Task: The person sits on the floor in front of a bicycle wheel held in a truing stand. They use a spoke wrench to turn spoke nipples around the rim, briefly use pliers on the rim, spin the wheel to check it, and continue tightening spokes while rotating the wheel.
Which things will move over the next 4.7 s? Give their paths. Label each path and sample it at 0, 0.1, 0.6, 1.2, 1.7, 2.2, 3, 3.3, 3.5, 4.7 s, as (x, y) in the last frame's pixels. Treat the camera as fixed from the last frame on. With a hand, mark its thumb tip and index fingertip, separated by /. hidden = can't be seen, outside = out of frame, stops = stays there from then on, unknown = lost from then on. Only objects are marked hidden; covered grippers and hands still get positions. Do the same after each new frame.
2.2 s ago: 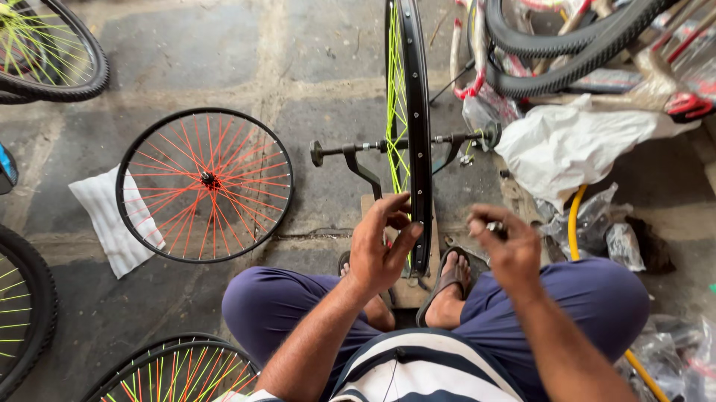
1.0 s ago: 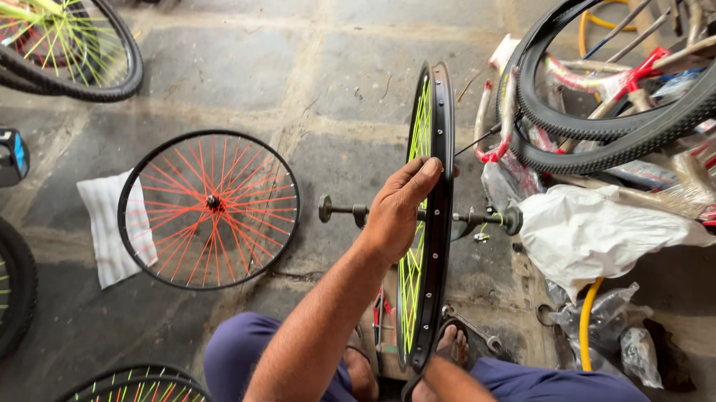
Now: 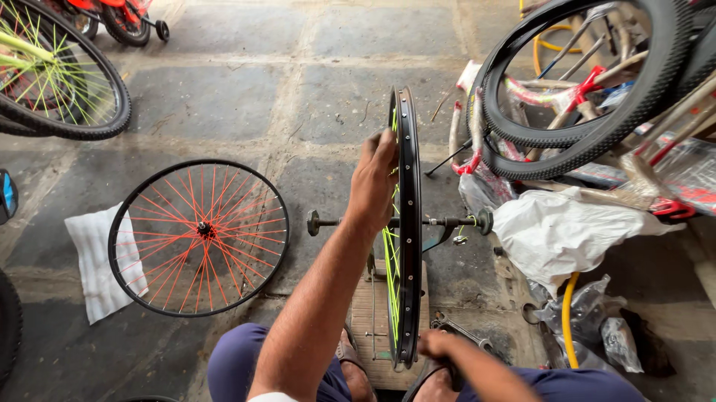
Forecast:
red pliers with black grips: (430, 334) (442, 336) (548, 258) (486, 150) (510, 80) (485, 88) (483, 92) (474, 83) (474, 90) (474, 82)
left hand: (387, 135)/(398, 132) (380, 154)/(387, 142) (438, 261)/(397, 198) (434, 227)/(399, 171) (441, 210)/(401, 157) (439, 212)/(403, 162) (438, 219)/(402, 170) (437, 222)/(402, 173) (438, 222)/(403, 174) (403, 102)/(403, 88)
right hand: (417, 360)/(420, 354) (454, 355)/(458, 350) (541, 291)/(534, 275) (505, 179)/(502, 160) (546, 89)/(537, 67) (529, 85)/(516, 74) (548, 64)/(557, 42) (558, 45)/outside (555, 52)/(548, 44) (538, 72)/(548, 42)

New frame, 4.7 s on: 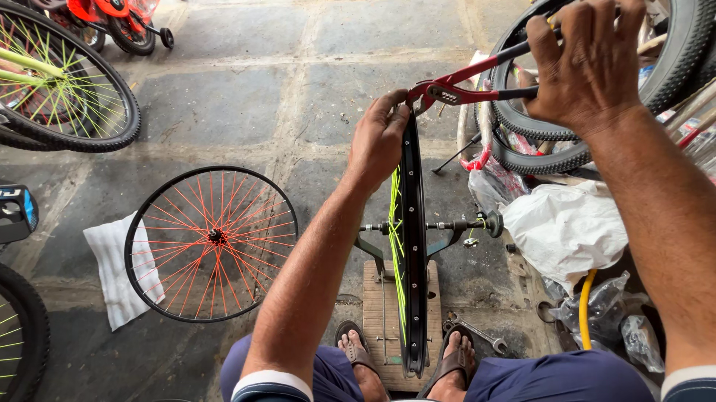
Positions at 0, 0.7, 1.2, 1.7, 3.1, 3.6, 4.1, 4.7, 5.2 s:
black bicycle wheel with neon green spokes: (408, 228) (406, 225) (409, 228) (410, 224) (408, 226) (409, 226) (410, 235) (414, 255) (410, 264)
red pliers with black grips: (475, 84) (474, 84) (480, 90) (481, 93) (478, 85) (480, 96) (480, 129) (474, 249) (487, 306)
left hand: (403, 106)/(403, 91) (402, 107)/(402, 95) (412, 96)/(415, 89) (419, 95)/(416, 102) (413, 93)/(413, 94) (420, 95)/(416, 95) (405, 146)/(400, 109) (399, 270)/(406, 234) (408, 317)/(413, 279)
right hand: (541, 71)/(550, 41) (510, 85)/(549, 15) (563, 66)/(567, 52) (561, 76)/(568, 73) (512, 75)/(555, 42) (546, 82)/(562, 85) (504, 140)/(553, 86) (449, 252)/(527, 253) (454, 281)/(513, 262)

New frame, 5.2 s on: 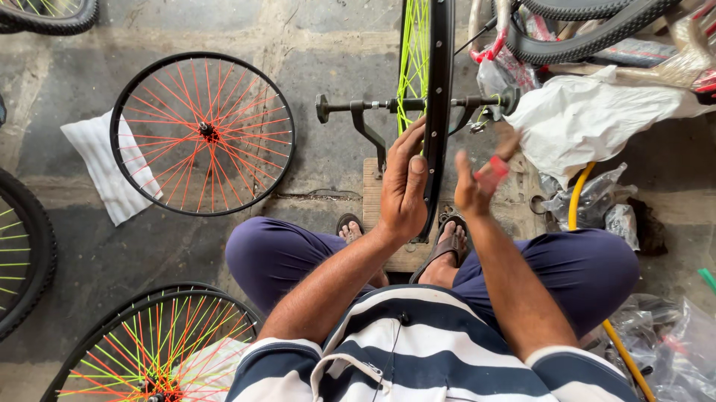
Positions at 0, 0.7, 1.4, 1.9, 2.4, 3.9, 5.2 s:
black bicycle wheel with neon green spokes: (425, 106) (420, 107) (417, 106) (417, 105) (420, 106) (436, 155) (447, 167)
red pliers with black grips: (490, 173) (520, 196) (618, 241) (650, 264) (583, 255) (492, 204) (522, 223)
left hand: (420, 159)/(426, 125) (397, 101)/(419, 83) (419, 119)/(443, 113) (418, 120)/(441, 110) (414, 115)/(439, 109) (425, 257)/(418, 223) (412, 258)/(412, 238)
right hand: (460, 149)/(522, 128) (494, 233)/(474, 208) (573, 261)/(521, 238) (598, 268)/(573, 245) (542, 252)/(504, 249) (489, 211)/(481, 217) (413, 225)/(410, 205)

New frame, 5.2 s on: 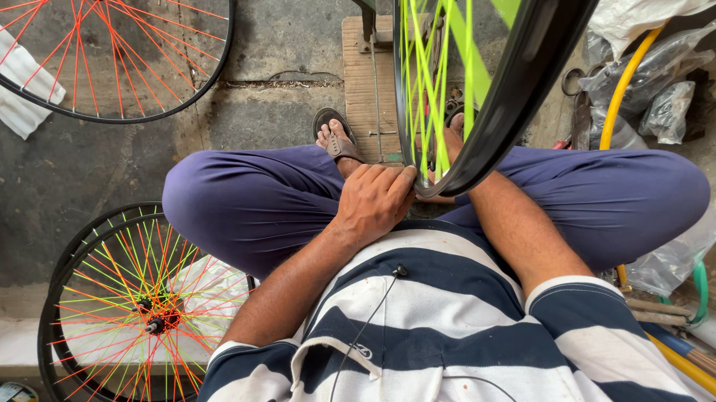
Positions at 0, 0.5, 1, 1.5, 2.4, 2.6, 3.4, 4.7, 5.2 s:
black bicycle wheel with neon green spokes: (470, 50) (469, 51) (470, 48) (474, 42) outside outside outside outside (471, 68)
small metal spoke wrench: hidden hidden hidden hidden hidden hidden (478, 101) (450, 115) (456, 111)
left hand: (412, 192)/(414, 168) (416, 191)/(414, 168) (452, 207)/(437, 179) (402, 186)/(407, 167) (382, 124)/(373, 118) (385, 128)/(380, 126) (374, 140)/(367, 124) (384, 186)/(381, 167) (419, 201)/(418, 180)
right hand: (409, 122)/(406, 93) (410, 123)/(410, 95) (407, 119)/(410, 94) (424, 85)/(438, 58) (433, 75)/(439, 61) (439, 73)/(444, 60) (512, 92)/(513, 81) (457, 109)/(458, 99) (451, 112)/(452, 103)

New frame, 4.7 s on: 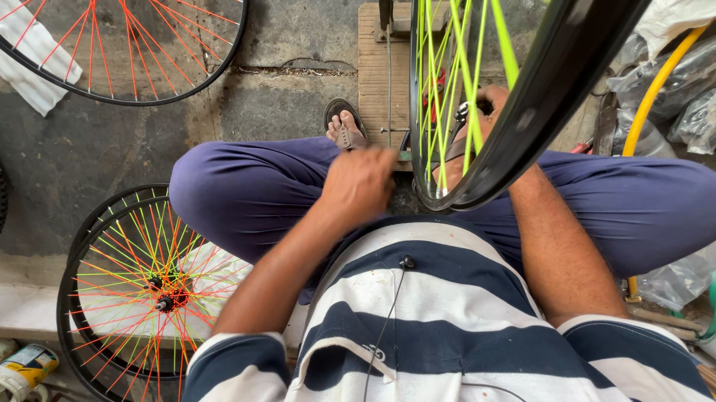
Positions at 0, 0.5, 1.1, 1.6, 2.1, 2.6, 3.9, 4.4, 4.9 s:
black bicycle wheel with neon green spokes: (503, 56) (490, 63) (530, 25) (569, 4) (578, 1) outside outside outside outside
left hand: (390, 182)/(389, 162) (423, 201)/(424, 180) (416, 155)/(410, 129) (449, 105)/(448, 96) (442, 105)/(449, 90) (441, 108)/(442, 96) (421, 103)/(427, 89) (429, 138)/(439, 112) (439, 148)/(454, 138)
right hand: (472, 105)/(474, 95) (466, 107)/(468, 98) (458, 120)/(456, 106) (441, 138)/(439, 115) (426, 145)/(444, 131) (445, 136)/(440, 124) (425, 124)/(437, 109) (442, 146)/(444, 134) (437, 186)/(436, 170)

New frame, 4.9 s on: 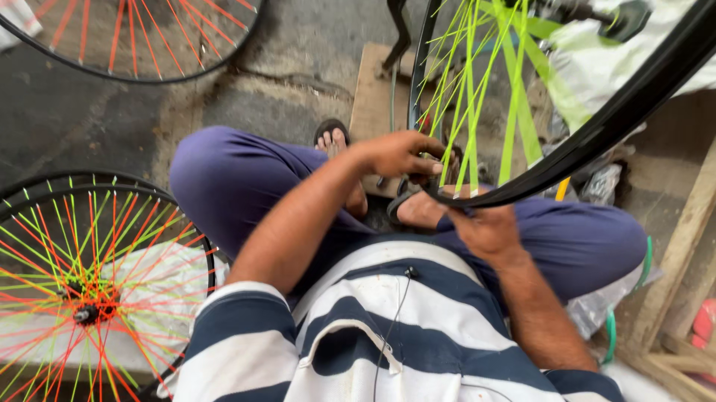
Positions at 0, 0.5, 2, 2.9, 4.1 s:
black bicycle wheel with neon green spokes: (537, 39) (530, 62) (530, 64) (548, 38) (533, 64)
left hand: (441, 173)/(450, 168) (457, 190)/(443, 160) (441, 147)/(440, 136) (449, 181)/(462, 170) (443, 137)/(445, 128)
right hand: (442, 204)/(445, 189) (463, 192)/(467, 177) (437, 161)/(441, 149) (456, 209)/(460, 199) (467, 162)/(469, 145)

